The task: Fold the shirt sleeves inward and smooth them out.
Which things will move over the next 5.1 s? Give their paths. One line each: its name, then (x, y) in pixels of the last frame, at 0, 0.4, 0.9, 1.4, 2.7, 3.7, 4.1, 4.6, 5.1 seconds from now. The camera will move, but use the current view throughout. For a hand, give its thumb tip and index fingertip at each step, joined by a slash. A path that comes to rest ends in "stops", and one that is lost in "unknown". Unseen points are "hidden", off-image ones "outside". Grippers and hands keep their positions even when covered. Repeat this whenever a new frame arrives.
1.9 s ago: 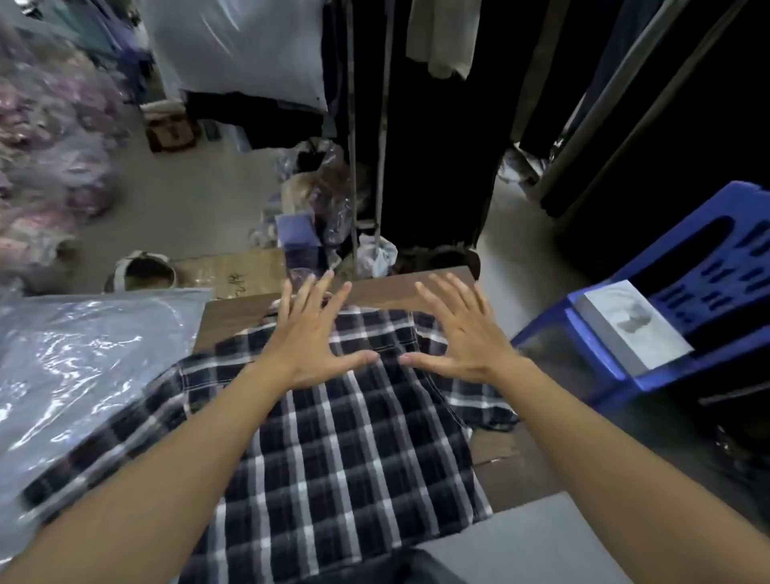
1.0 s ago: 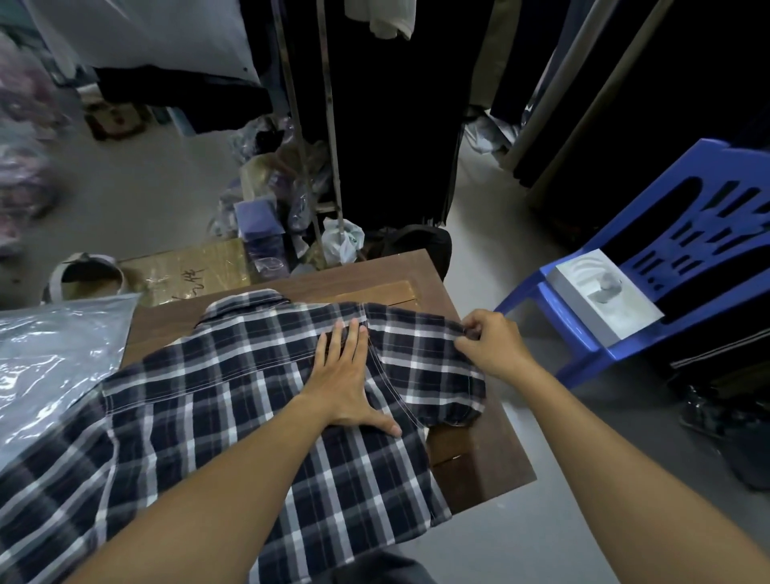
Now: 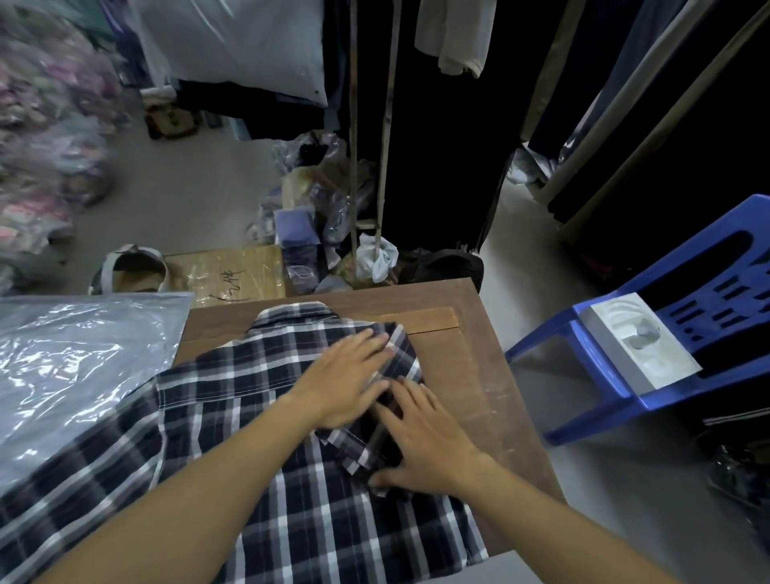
dark plaid shirt: (289, 470) (291, 473) (286, 473) (307, 437) (282, 447) (314, 446) (322, 429) (317, 412) (281, 297)
left hand: (390, 376)/(393, 341) (388, 387)/(386, 347) (201, 368)/(187, 369) (220, 311)/(218, 306) (177, 361)/(170, 364) (248, 482)/(220, 362) (203, 349)/(190, 336) (192, 310)/(191, 305) (116, 161)/(109, 147)
right hand: (366, 475)/(374, 398) (377, 492)/(374, 410) (397, 349)/(400, 342) (416, 309)/(418, 301) (200, 452)/(212, 338) (270, 385)/(267, 371) (391, 301)/(389, 296) (416, 294)/(415, 297) (409, 138)/(407, 129)

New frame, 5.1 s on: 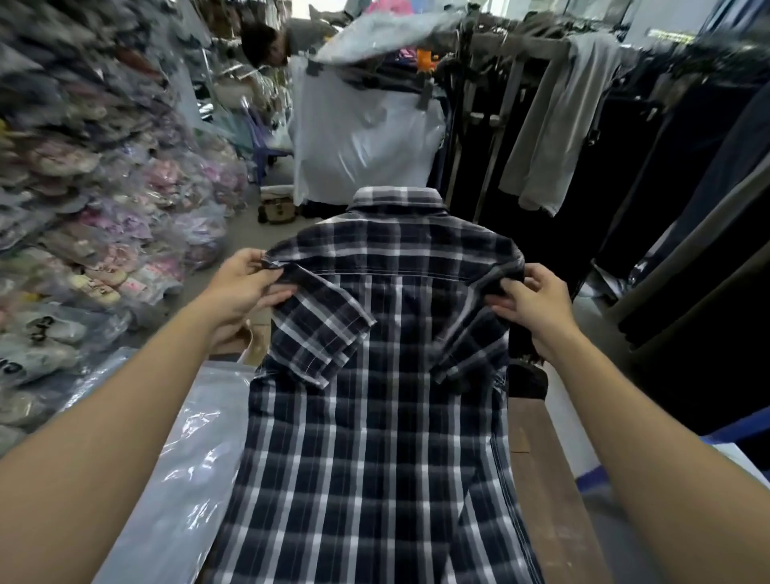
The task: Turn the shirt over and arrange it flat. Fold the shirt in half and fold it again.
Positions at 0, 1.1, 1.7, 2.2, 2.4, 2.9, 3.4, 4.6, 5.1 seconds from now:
dark plaid shirt: (385, 403) (376, 498) (369, 494) (376, 514) (372, 515) (379, 500) (375, 483) (399, 518) (351, 510)
left hand: (278, 273)/(276, 263) (302, 498)/(270, 462) (277, 460)/(286, 460) (284, 515)/(272, 505) (285, 442)/(266, 464) (353, 421)/(325, 380) (357, 432)/(336, 389) (437, 534)/(426, 426) (342, 418)/(349, 433)
right hand: (505, 279)/(505, 272) (485, 501)/(487, 441) (467, 463)/(466, 452) (476, 517)/(485, 510) (464, 447)/(474, 452) (413, 416)/(428, 379) (423, 429)/(436, 393) (410, 430)/(419, 407) (316, 454)/(323, 445)

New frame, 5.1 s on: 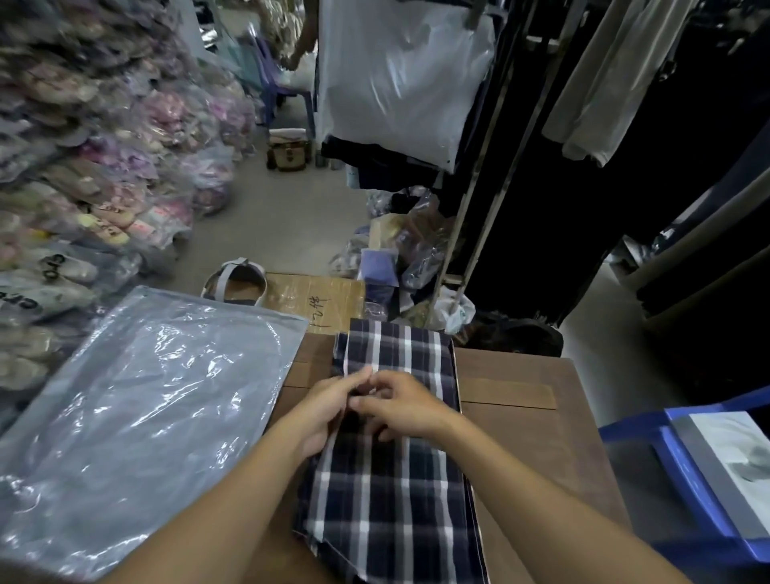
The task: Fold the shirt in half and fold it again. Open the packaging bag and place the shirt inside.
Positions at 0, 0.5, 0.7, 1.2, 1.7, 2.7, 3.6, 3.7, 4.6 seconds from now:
dark plaid shirt: (391, 455) (383, 453) (384, 454) (386, 463) (382, 467) (468, 455) (489, 437) stops
clear plastic zip bag: (150, 421) (150, 421) (150, 421) (150, 421) (150, 421) (150, 421) (140, 431) (141, 442) (139, 452)
left hand: (374, 366)/(380, 382) (353, 383)/(341, 375) (390, 380)/(377, 340) (387, 389)/(372, 347) (383, 367)/(371, 348) (372, 468)/(356, 459) (277, 411)/(278, 411) (271, 421)/(276, 424) (270, 354)/(264, 357)
right hand: (350, 400)/(355, 392) (401, 403)/(416, 368) (401, 387)/(411, 365) (396, 392)/(415, 355) (417, 462)/(428, 433) (512, 401)/(497, 380) (314, 367)/(313, 358) (297, 353)/(303, 344) (265, 393)/(274, 383)

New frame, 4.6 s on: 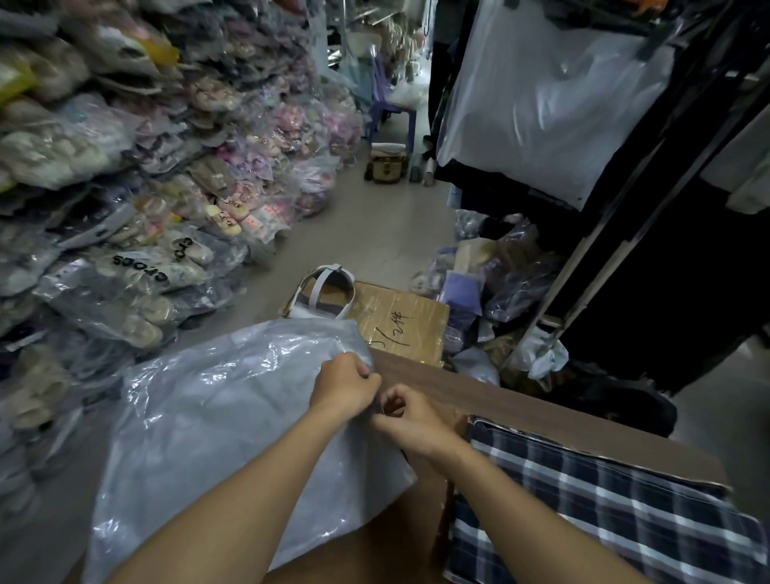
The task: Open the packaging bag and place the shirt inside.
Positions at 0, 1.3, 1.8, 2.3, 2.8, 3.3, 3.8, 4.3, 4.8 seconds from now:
dark plaid shirt: (602, 518) (602, 518) (602, 518) (597, 524) (559, 512) (517, 482) (505, 494) (423, 471) (350, 447)
clear plastic zip bag: (247, 446) (314, 449) (285, 427) (283, 437) (293, 440) (293, 441) (299, 445) (311, 443) (328, 452)
left hand: (375, 376)/(370, 379) (379, 374)/(384, 361) (346, 422)/(361, 397) (385, 449)/(399, 406) (400, 466)/(416, 408) (409, 462)/(420, 394) (420, 470)/(436, 404) (430, 475)/(446, 412) (456, 486)/(470, 420)
right hand: (370, 418)/(379, 410) (447, 451)/(449, 442) (376, 509)/(396, 427) (478, 492)/(458, 475) (446, 472)/(435, 461) (411, 455)/(395, 421) (512, 439)/(520, 426) (498, 432)/(509, 409) (472, 439)/(477, 435)

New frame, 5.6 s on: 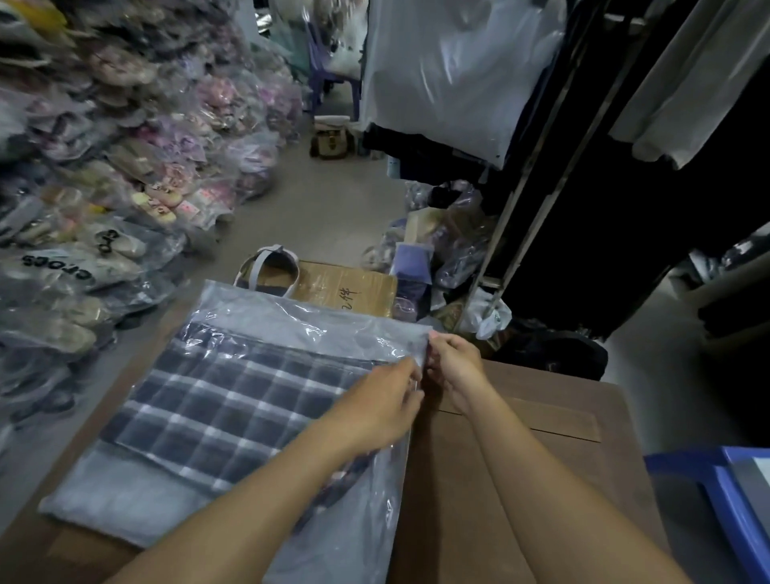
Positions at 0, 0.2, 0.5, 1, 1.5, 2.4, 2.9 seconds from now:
dark plaid shirt: (247, 415) (252, 413) (260, 416) (261, 407) (278, 408) (296, 415) (398, 404)
clear plastic zip bag: (247, 434) (251, 424) (260, 415) (266, 424) (277, 418) (295, 424) (406, 413)
left hand: (420, 392)/(418, 380) (400, 316)/(411, 311) (423, 320)/(421, 328) (415, 291)/(414, 303) (416, 287)/(419, 298) (284, 355)/(249, 344) (394, 436)/(367, 335)
right hand: (429, 333)/(422, 341) (424, 325)/(420, 339) (423, 323)/(423, 338) (405, 402)/(416, 417) (408, 554)/(419, 558) (319, 414)/(353, 378) (440, 413)/(464, 375)

